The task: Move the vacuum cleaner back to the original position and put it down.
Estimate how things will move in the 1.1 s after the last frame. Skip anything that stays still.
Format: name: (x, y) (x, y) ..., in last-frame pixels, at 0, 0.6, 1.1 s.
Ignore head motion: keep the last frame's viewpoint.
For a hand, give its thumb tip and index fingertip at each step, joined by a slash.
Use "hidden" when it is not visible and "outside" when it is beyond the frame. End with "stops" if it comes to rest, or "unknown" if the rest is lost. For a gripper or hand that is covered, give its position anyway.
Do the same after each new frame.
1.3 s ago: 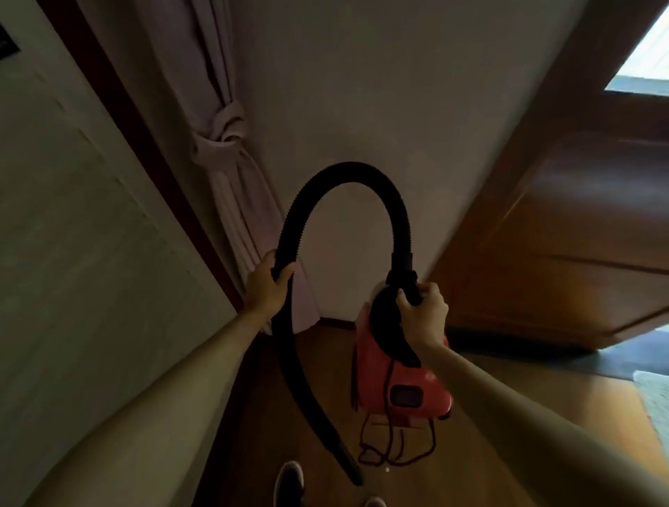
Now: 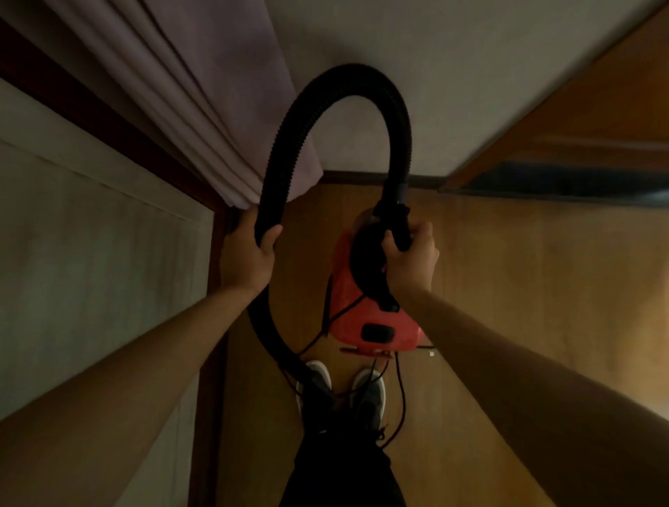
red vacuum cleaner with black hose: (374, 287) (367, 276) (363, 267)
left hand: (277, 221)/(269, 207) (291, 225)/(282, 214) (292, 224)/(280, 211)
right hand: (391, 231)/(403, 232) (380, 236)/(390, 235) (374, 226)/(384, 224)

